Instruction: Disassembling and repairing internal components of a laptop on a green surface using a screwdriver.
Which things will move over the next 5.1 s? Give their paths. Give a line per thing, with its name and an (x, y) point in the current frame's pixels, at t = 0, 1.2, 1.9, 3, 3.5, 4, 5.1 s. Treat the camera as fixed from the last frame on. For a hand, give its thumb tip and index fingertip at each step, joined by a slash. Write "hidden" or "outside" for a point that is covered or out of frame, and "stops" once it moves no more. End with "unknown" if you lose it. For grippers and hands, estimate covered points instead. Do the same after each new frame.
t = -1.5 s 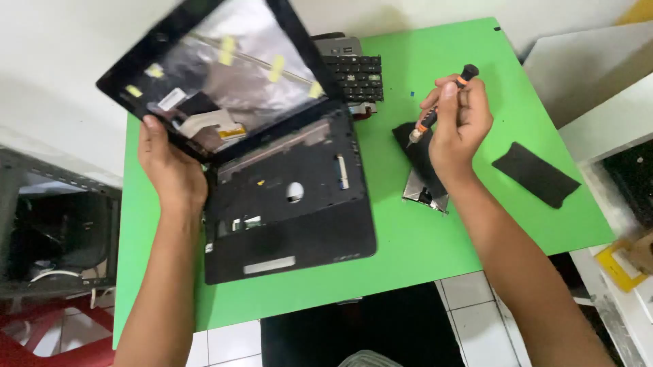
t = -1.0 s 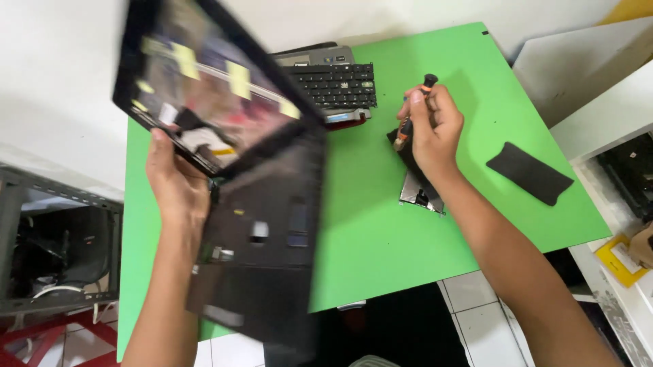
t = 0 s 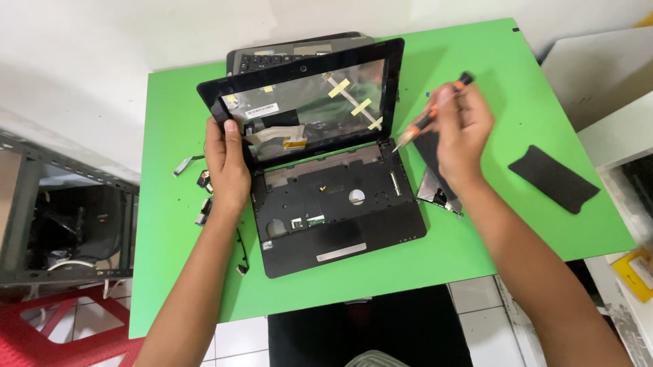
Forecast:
orange and black screwdriver: (433, 113) (372, 155) (395, 133) (307, 192) (301, 197) (301, 195) (339, 143)
left hand: (228, 120)/(242, 121) (292, 144)/(242, 113) (248, 125)/(240, 120) (296, 167)/(299, 164) (296, 168)/(298, 162) (297, 169)/(300, 164) (319, 182)/(303, 137)
right hand: (448, 87)/(437, 91) (370, 148)/(365, 142) (403, 124)/(393, 122) (305, 191)/(301, 162) (299, 197)/(292, 168) (306, 194)/(296, 159) (363, 132)/(364, 134)

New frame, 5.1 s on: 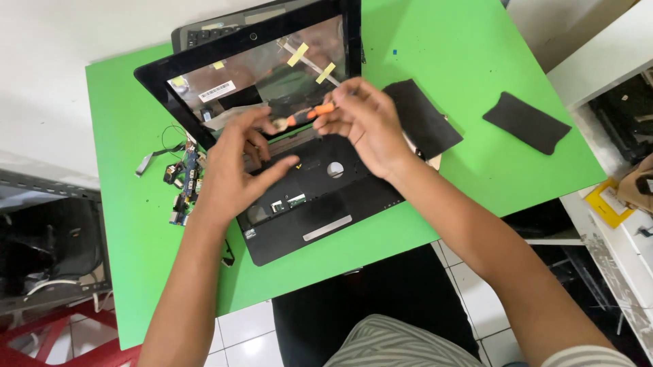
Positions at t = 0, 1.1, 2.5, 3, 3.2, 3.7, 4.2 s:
orange and black screwdriver: (309, 114) (301, 138) (300, 135) (300, 135) (300, 136) (301, 112) (376, 72)
left hand: (294, 158)/(268, 112) (262, 137)/(264, 128) (249, 128)/(256, 125) (253, 131)/(258, 129) (255, 132)/(260, 129) (262, 138)/(267, 131) (343, 238)/(349, 179)
right hand: (333, 99)/(334, 101) (298, 147)/(291, 131) (297, 139)/(291, 126) (295, 142)/(290, 127) (296, 144)/(292, 129) (313, 127)/(302, 100) (378, 59)/(370, 65)

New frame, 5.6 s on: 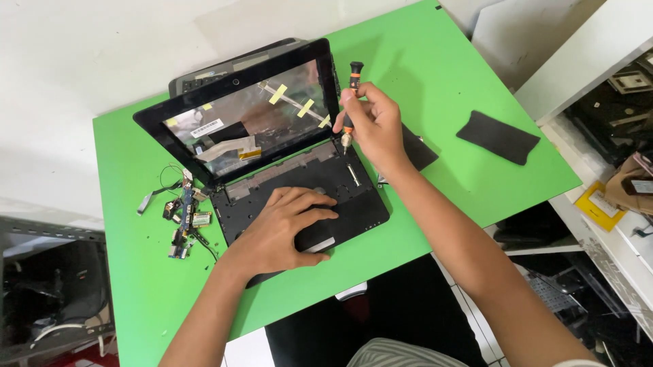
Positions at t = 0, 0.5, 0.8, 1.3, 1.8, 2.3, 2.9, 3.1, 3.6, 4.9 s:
orange and black screwdriver: (351, 107) (335, 115) (327, 122) (344, 105) (334, 115) (331, 120) (325, 123) (335, 112) (301, 158) (333, 111)
left hand: (329, 255)/(337, 218) (282, 190)/(276, 167) (282, 191)/(278, 172) (283, 191)/(275, 174) (295, 213)/(277, 178) (294, 211)/(278, 178) (293, 212)/(277, 179) (290, 204)/(278, 177) (289, 192)/(287, 183) (212, 207)/(214, 201)
right hand: (345, 94)/(341, 107) (330, 112)/(327, 112) (321, 122)/(317, 123) (334, 102)/(335, 109) (323, 113)/(324, 114) (320, 120)/(320, 120) (317, 124)/(316, 124) (328, 111)/(324, 111) (298, 150)/(288, 153) (340, 106)/(329, 106)

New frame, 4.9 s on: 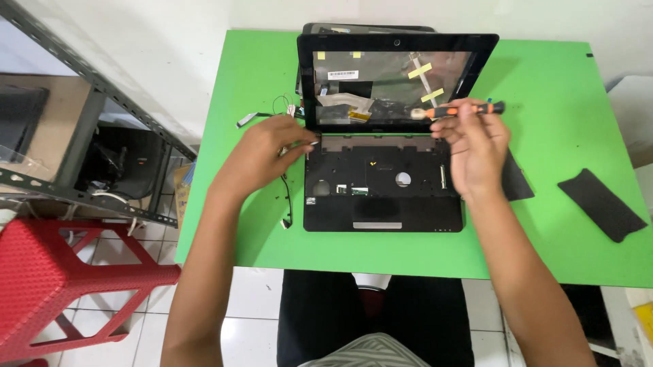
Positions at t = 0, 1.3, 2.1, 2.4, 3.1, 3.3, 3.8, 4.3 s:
orange and black screwdriver: (456, 110) (335, 156) (281, 174) (291, 165) (418, 133) (406, 134) (406, 136) (419, 127)
left hand: (310, 148)/(314, 144) (247, 153)/(250, 152) (244, 155)/(247, 154) (252, 155)/(257, 154) (407, 147)/(413, 137) (383, 146)/(386, 142) (379, 139)/(381, 137) (366, 127)/(366, 131)
right hand: (467, 108)/(454, 105) (345, 147)/(348, 118) (280, 173)/(285, 157) (294, 155)/(303, 144) (436, 125)/(429, 116) (426, 125)/(420, 118) (425, 126)/(421, 119) (440, 122)/(440, 110)

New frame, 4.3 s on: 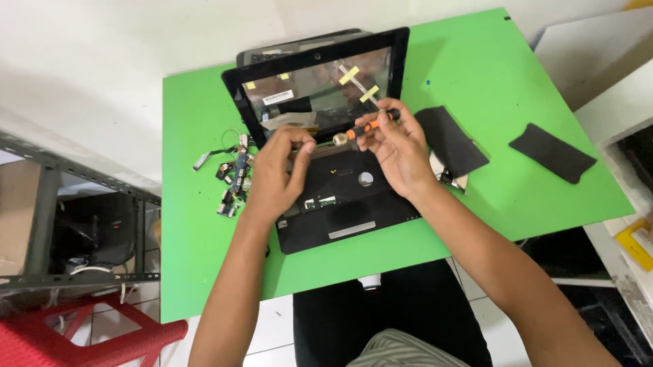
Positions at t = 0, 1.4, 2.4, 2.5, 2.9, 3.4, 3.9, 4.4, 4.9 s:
orange and black screwdriver: (364, 127) (374, 125) (243, 184) (242, 189) (244, 195) (262, 166) (275, 150) (271, 152) (268, 147)
left hand: (310, 142)/(311, 146) (260, 174)/(254, 177) (184, 139)/(201, 137) (178, 136)/(198, 135) (206, 143)/(221, 143) (225, 157)/(239, 159) (252, 174)/(252, 169) (243, 171)/(243, 161) (239, 156)/(236, 147)
right hand: (381, 118)/(379, 106) (397, 117)/(392, 109) (248, 181)/(246, 177) (247, 188)/(243, 184) (244, 196)/(239, 191) (272, 152)/(270, 154) (290, 136)/(288, 138) (287, 139)/(285, 140) (289, 144)/(283, 143)

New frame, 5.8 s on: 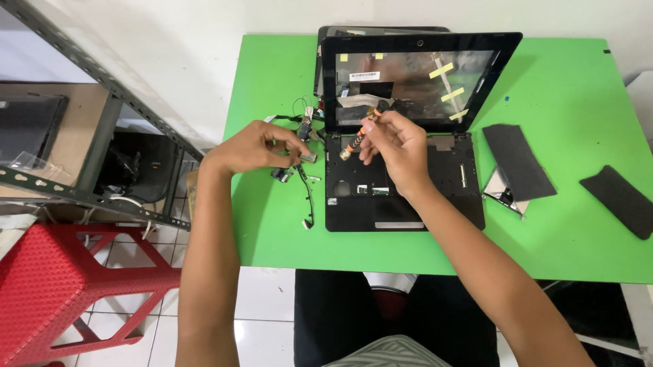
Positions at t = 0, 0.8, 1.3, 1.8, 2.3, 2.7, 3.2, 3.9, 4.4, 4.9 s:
orange and black screwdriver: (362, 133) (443, 124) (439, 132) (436, 136) (433, 137) (433, 138) (434, 139) (432, 138) (451, 116) (443, 127)
tiny black screw: (251, 254) (251, 254) (251, 254) (251, 254) (266, 244) (271, 212) (267, 215) hidden hidden hidden
left hand: (300, 165)/(309, 157) (282, 101)/(283, 106) (254, 209)/(253, 209) (268, 240)/(272, 229) (264, 246)/(262, 242) (268, 211)/(268, 209) (260, 223)/(264, 210) (298, 189)/(289, 185) (350, 127)/(350, 123) (338, 112)/(335, 108)
right hand: (367, 125)/(362, 125) (463, 131)/(458, 123) (454, 138)/(448, 130) (451, 139)/(444, 131) (449, 141)/(441, 133) (449, 140)/(440, 132) (448, 140)/(440, 134) (447, 140)/(438, 133) (462, 131)/(459, 119) (462, 128)/(453, 122)

